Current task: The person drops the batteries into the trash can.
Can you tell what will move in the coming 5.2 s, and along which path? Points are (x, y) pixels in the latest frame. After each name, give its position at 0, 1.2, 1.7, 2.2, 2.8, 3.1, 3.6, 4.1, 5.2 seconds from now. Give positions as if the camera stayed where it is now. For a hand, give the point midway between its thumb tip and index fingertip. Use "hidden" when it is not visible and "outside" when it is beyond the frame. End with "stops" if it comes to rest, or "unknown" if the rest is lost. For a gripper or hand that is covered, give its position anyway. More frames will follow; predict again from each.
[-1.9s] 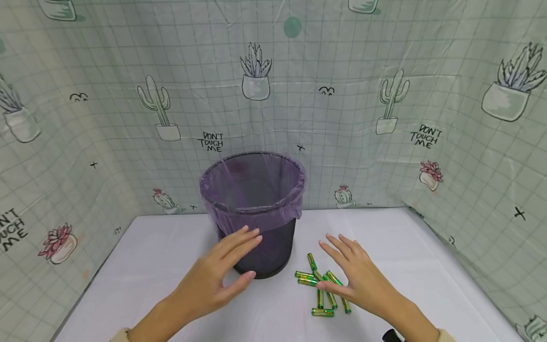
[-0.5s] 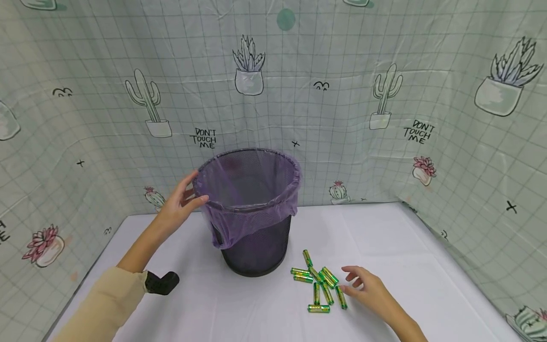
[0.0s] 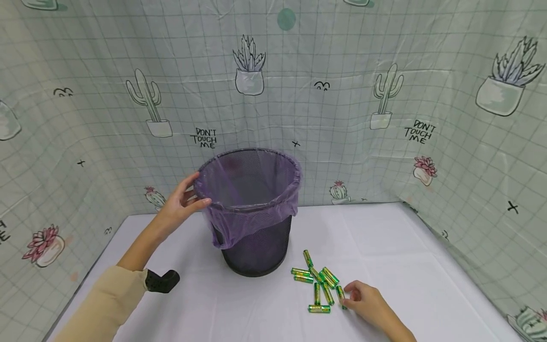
green and gold battery: (341, 296) (344, 287) (339, 255) (325, 215) (286, 190) (278, 192) (276, 199) hidden hidden
black mesh trash can with purple liner: (250, 212) (251, 214) (251, 216) (252, 217) (252, 218) (252, 218) (253, 218) (257, 219) (258, 220)
left hand: (206, 186) (206, 193) (208, 197) (210, 200) unknown
right hand: (343, 294) (354, 291) (349, 260) (336, 223) (298, 198) (289, 198) (288, 204) (290, 207) (336, 243)

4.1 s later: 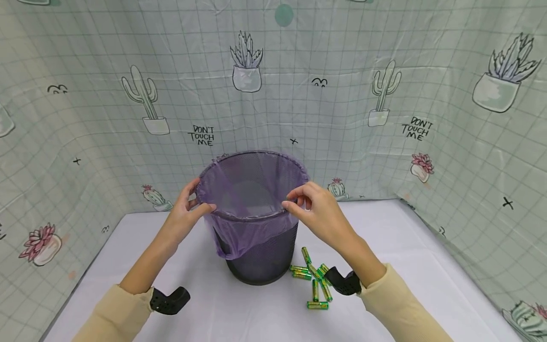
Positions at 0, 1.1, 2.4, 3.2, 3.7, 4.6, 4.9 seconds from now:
green and gold battery: (326, 270) (326, 270) (326, 270) (330, 271) (331, 270) (330, 246) (328, 228)
right hand: (288, 204) (334, 240) (336, 274) (337, 276) (338, 274) (336, 252) (335, 235)

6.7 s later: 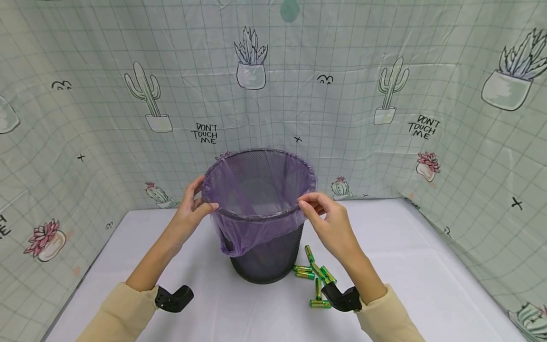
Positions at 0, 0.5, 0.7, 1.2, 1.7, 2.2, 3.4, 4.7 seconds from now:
green and gold battery: (328, 275) (328, 275) (328, 275) (328, 275) (328, 275) (329, 274) (329, 274) (325, 207)
right hand: (302, 203) (320, 211) (327, 219) (337, 248) (338, 268) (334, 279) (336, 278) (331, 216)

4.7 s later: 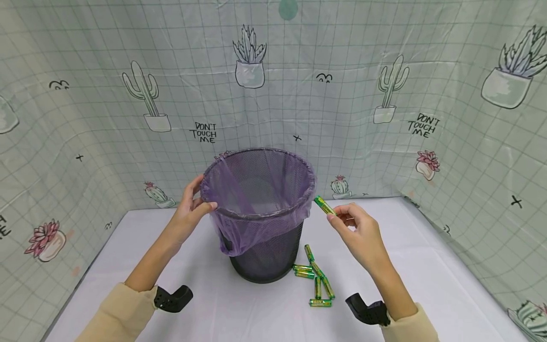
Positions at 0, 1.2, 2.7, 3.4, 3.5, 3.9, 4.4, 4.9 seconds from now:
green and gold battery: (324, 206) (286, 202) hidden hidden hidden hidden hidden hidden
right hand: (331, 215) (286, 207) (312, 216) (335, 238) (336, 242) (337, 256) (338, 272) (334, 278)

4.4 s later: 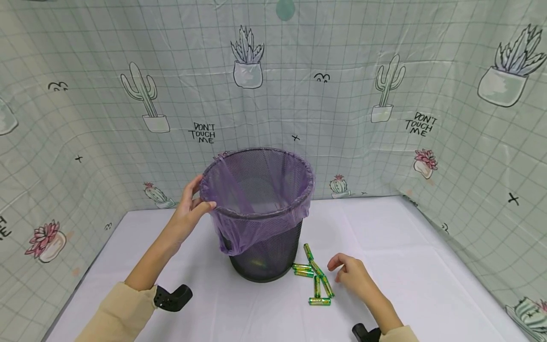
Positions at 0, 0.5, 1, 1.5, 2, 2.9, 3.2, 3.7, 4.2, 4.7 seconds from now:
green and gold battery: (327, 287) (327, 287) (327, 285) (328, 285) (330, 282) (322, 226) (317, 211) (295, 195) (286, 202) hidden
right hand: (337, 270) (333, 276) (331, 290) (334, 293) (337, 284) (330, 233) (326, 218) (306, 204) (293, 203) (291, 204)

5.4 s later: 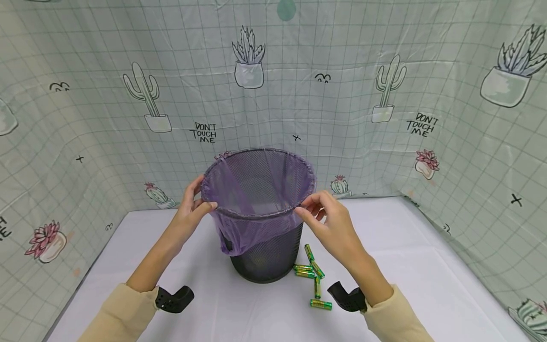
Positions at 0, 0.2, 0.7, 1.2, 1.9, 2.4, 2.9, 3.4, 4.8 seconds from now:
green and gold battery: (317, 269) (317, 269) (317, 269) (317, 269) (317, 269) (316, 269) (318, 269) (319, 263) (322, 210)
right hand: (302, 210) (309, 218) (319, 238) (324, 250) (325, 264) (322, 270) (324, 272) (325, 266) (327, 216)

